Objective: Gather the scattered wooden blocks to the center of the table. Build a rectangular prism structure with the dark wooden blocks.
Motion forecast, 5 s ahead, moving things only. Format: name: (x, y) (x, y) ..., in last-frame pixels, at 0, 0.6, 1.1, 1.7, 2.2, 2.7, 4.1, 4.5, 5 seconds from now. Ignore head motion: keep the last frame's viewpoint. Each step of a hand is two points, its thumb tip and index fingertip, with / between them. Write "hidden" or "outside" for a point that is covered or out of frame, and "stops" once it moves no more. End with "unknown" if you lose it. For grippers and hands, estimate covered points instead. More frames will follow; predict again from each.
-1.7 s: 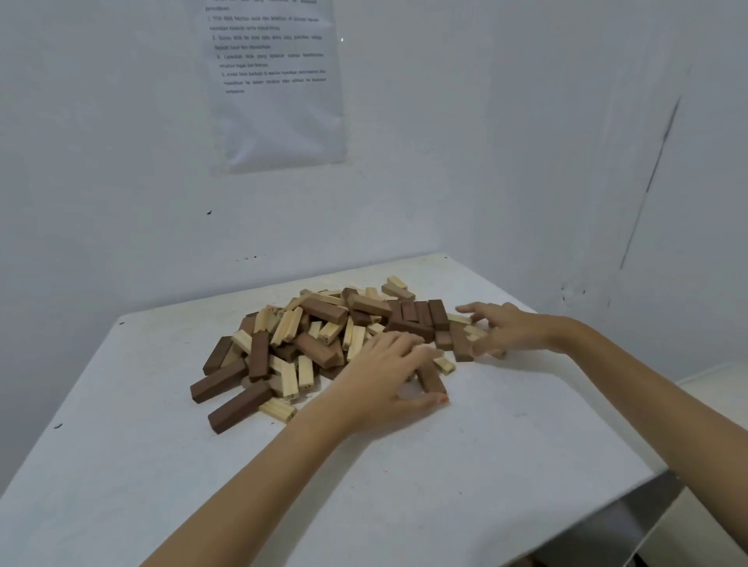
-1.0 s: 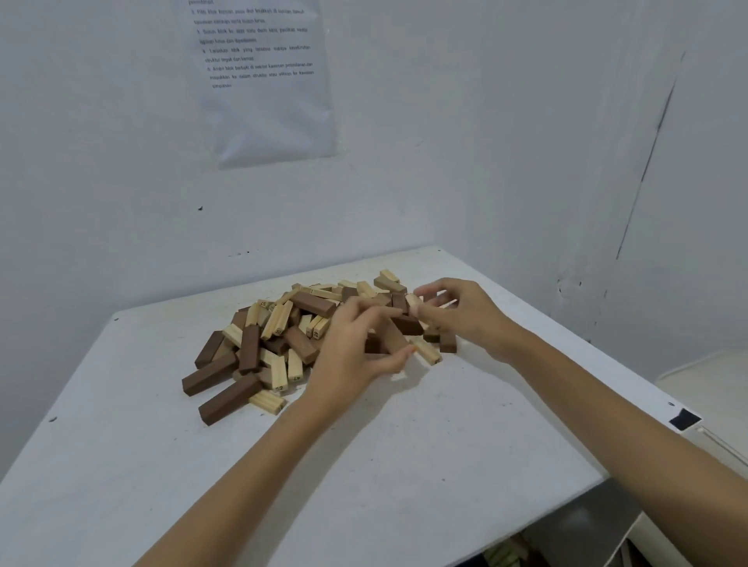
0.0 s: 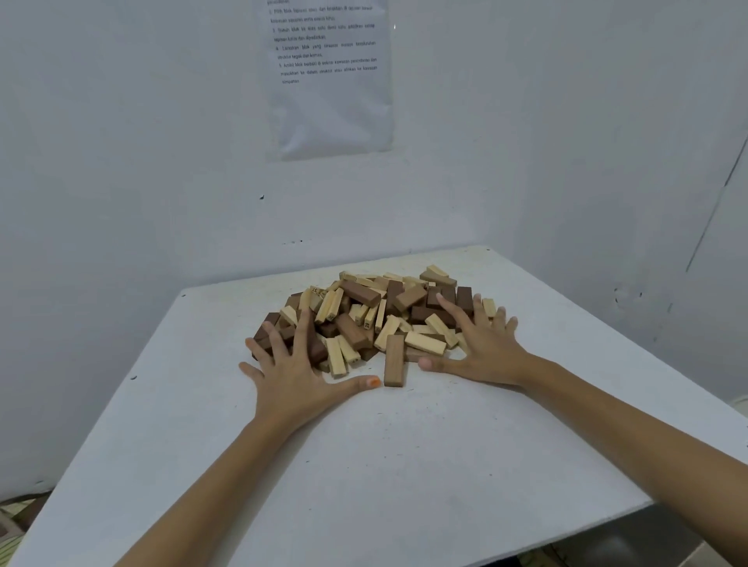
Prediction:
pile of wooden blocks: (372, 319) (363, 307) (358, 300) (354, 299) stops
medium brown wooden block: (352, 331) (341, 323) (335, 312) (332, 310) (330, 314) (332, 315) (330, 372) (343, 415) (346, 419)
dark brown wooden block: hidden hidden hidden hidden hidden hidden (373, 353) (370, 410) (368, 414)
light brown wooden block: (395, 360) (395, 360) (395, 360) (395, 360) (395, 360) hidden (400, 318) (391, 369) (398, 387)
brown wooden block: (360, 292) (347, 285) (340, 277) stops
left hand: (375, 379)/(304, 302) (354, 349)/(298, 293) (347, 336)/(295, 286) (341, 335)/(293, 282) (309, 348)/(315, 336) (327, 304)/(323, 310) (326, 345)/(328, 338) (342, 385)/(347, 384) (343, 387)/(340, 371)
right hand: (420, 362)/(438, 291) (395, 348)/(412, 289) (386, 337)/(405, 284) (380, 323)/(398, 267) (375, 318)/(374, 317) (371, 325)/(370, 313) (371, 334)/(374, 324) (356, 389)/(358, 380) (379, 368)/(372, 358)

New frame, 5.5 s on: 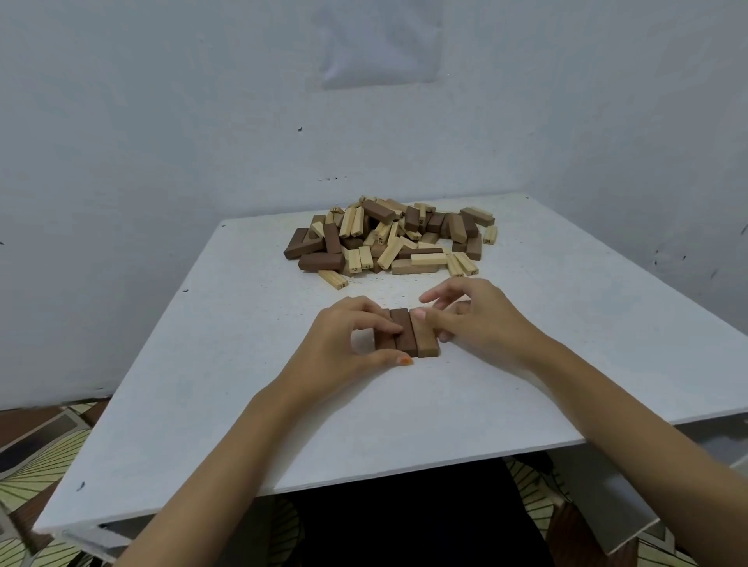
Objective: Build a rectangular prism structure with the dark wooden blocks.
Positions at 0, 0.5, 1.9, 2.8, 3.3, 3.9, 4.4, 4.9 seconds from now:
medium brown wooden block: (383, 334) (383, 331) (260, 306) (268, 309) stops
dark brown wooden block: (403, 332) (402, 331) (280, 306) (286, 309) stops
light brown wooden block: (424, 333) (422, 328) (298, 301) (305, 307) stops
dark brown wooden block: (320, 262) (320, 262) (320, 262) (320, 262) (327, 261) (349, 221) (354, 193) (358, 199)
brown wooden block: (378, 210) (378, 210) (378, 210) (378, 210) (378, 210) (378, 205) (422, 173) (403, 193)
left hand: (412, 359)/(406, 326) (405, 352)/(401, 327) (274, 328)/(277, 317) (285, 285)/(292, 273) (334, 266)/(339, 249) (356, 222)/(349, 210) (362, 173)/(358, 180) (362, 179)/(360, 178)
right hand: (412, 310)/(421, 302) (417, 355)/(410, 325) (286, 329)/(285, 321) (336, 258)/(327, 259) (393, 226)/(384, 223) (383, 203)/(391, 202) (405, 185)/(405, 183) (395, 208)/(411, 202)

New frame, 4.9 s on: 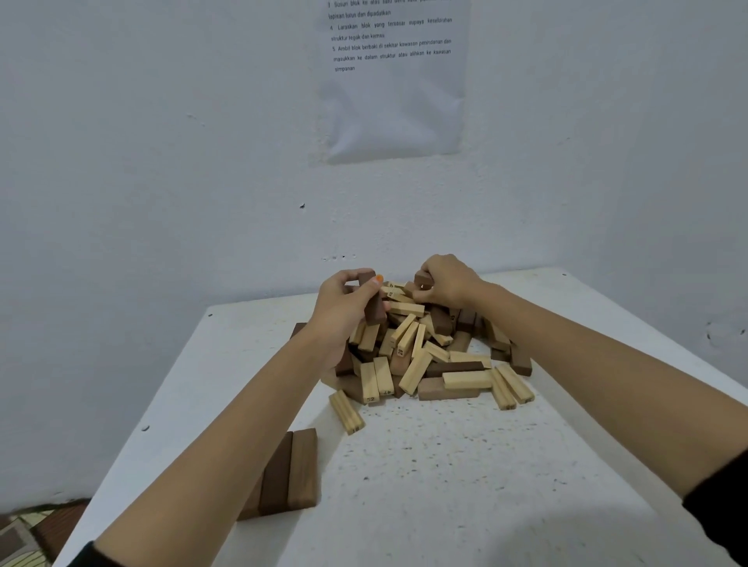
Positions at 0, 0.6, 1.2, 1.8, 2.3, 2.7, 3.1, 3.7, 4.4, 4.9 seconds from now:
dark brown wooden block: (372, 297) (392, 346) (423, 455) (436, 473) (438, 480) (458, 481) (459, 478) (463, 476) stops
light brown wooden block: (415, 292) (438, 341) (465, 461) (465, 471) (461, 472) (464, 461) (460, 455) stops
brown wooden block: (423, 279) (463, 318) (491, 430) (506, 465) (484, 464) (464, 445) (459, 437) stops
left hand: (377, 276)/(374, 271) (393, 323)/(393, 311) (429, 430)/(429, 409) (437, 439)/(433, 421) (434, 458)/(433, 418) (458, 486)/(433, 425) (463, 498)/(418, 427) (451, 476)/(421, 423) (465, 487)/(424, 414) (467, 503)/(437, 404)
right hand: (414, 295)/(434, 291) (425, 326)/(434, 332) (448, 442)/(444, 431) (470, 415)/(472, 402) (460, 488)/(452, 412) (485, 509)/(441, 411) (502, 489)/(481, 391) (491, 487)/(487, 405) (493, 479)/(486, 401) (486, 490)/(468, 406)

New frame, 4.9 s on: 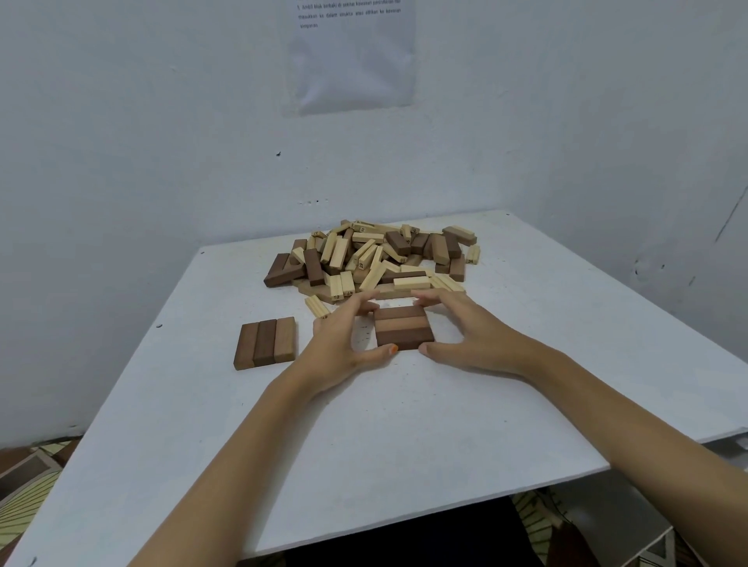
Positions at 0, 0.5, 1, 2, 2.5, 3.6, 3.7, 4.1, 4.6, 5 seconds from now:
dark brown wooden block: (404, 338) (404, 335) (306, 319) (265, 345) stops
light brown wooden block: (402, 324) (401, 321) (304, 303) (264, 331) stops
brown wooden block: (400, 312) (398, 310) (302, 291) (263, 319) stops
left hand: (401, 348)/(385, 292) (391, 346)/(380, 295) (296, 332)/(287, 277) (250, 357)/(245, 307) (256, 360)/(244, 303) (241, 349)/(240, 310) (240, 350)/(239, 310) (239, 338)/(233, 303) (239, 358)/(240, 323) (235, 351)/(241, 318)
right hand: (417, 344)/(407, 292) (419, 342)/(411, 295) (321, 324)/(318, 276) (280, 352)/(279, 302) (281, 353)/(276, 299) (290, 343)/(291, 305) (290, 343)/(291, 305) (286, 344)/(294, 300) (288, 350)/(299, 311) (280, 345)/(296, 310)

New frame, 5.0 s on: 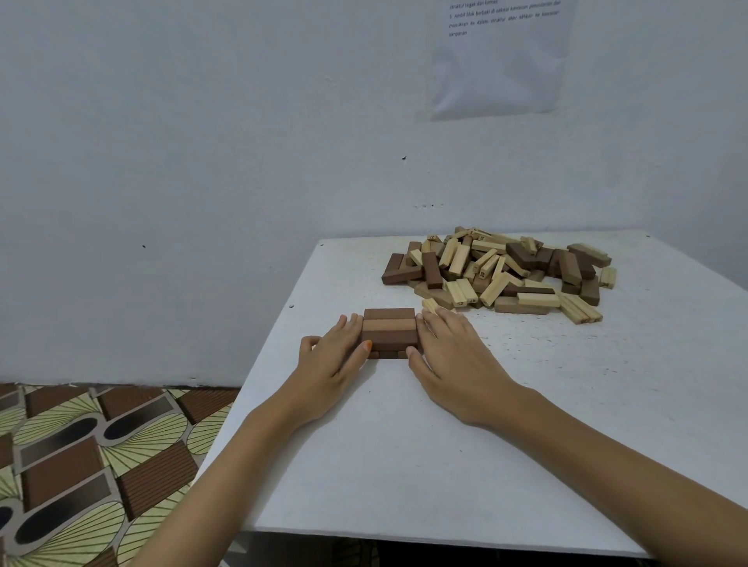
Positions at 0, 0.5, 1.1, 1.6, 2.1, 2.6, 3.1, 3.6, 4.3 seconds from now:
dark brown wooden block: (521, 255) (521, 255) (521, 255) (523, 245) (521, 251) (532, 237) (523, 243) (512, 242) (506, 336)
reddish brown wooden block: hidden hidden (542, 258) (542, 258) (542, 258) (542, 258) (540, 259) (556, 244) (539, 344)
dark brown wooden block: hidden hidden (590, 261) (592, 256) (589, 253) (600, 252) (600, 232) (601, 210) (571, 337)
left hand: (364, 340)/(368, 310) (363, 341)/(365, 308) (426, 287)/(437, 273) (531, 243)/(532, 240) (539, 249)/(517, 242) (544, 229)/(533, 212) (527, 225)/(525, 217) (520, 222)/(515, 219) (520, 327)/(519, 313)
right hand: (413, 342)/(417, 310) (410, 342)/(414, 311) (480, 292)/(469, 280) (601, 249)/(581, 246) (570, 247)/(587, 255) (588, 235)/(578, 244) (540, 254)/(553, 258) (570, 205)/(573, 203) (534, 312)/(530, 304)

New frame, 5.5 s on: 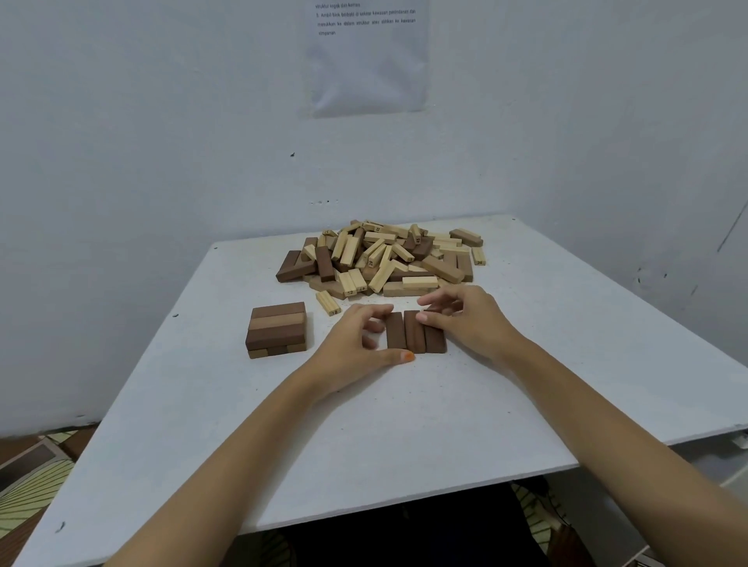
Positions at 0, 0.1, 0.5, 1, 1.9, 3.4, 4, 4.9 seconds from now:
dark brown wooden block: (395, 332) (395, 332) (395, 332) (397, 332) (397, 332) (257, 305) (256, 318) (256, 319)
reddish brown wooden block: (415, 331) (414, 331) (414, 331) (415, 332) (415, 332) (275, 302) (274, 316) (274, 317)
dark brown wooden block: (435, 333) (433, 333) (434, 330) (433, 330) (433, 331) (294, 299) (293, 313) (294, 313)
left hand: (412, 352)/(393, 302) (411, 354)/(391, 300) (403, 352)/(388, 298) (409, 352)/(390, 302) (412, 354)/(391, 302) (268, 322)/(248, 271) (268, 334)/(248, 285) (259, 330)/(255, 302)
right hand: (415, 312)/(417, 303) (416, 307)/(417, 303) (436, 355)/(423, 297) (423, 355)/(416, 294) (420, 356)/(414, 285) (280, 319)/(282, 269) (279, 334)/(280, 282) (287, 339)/(283, 279)

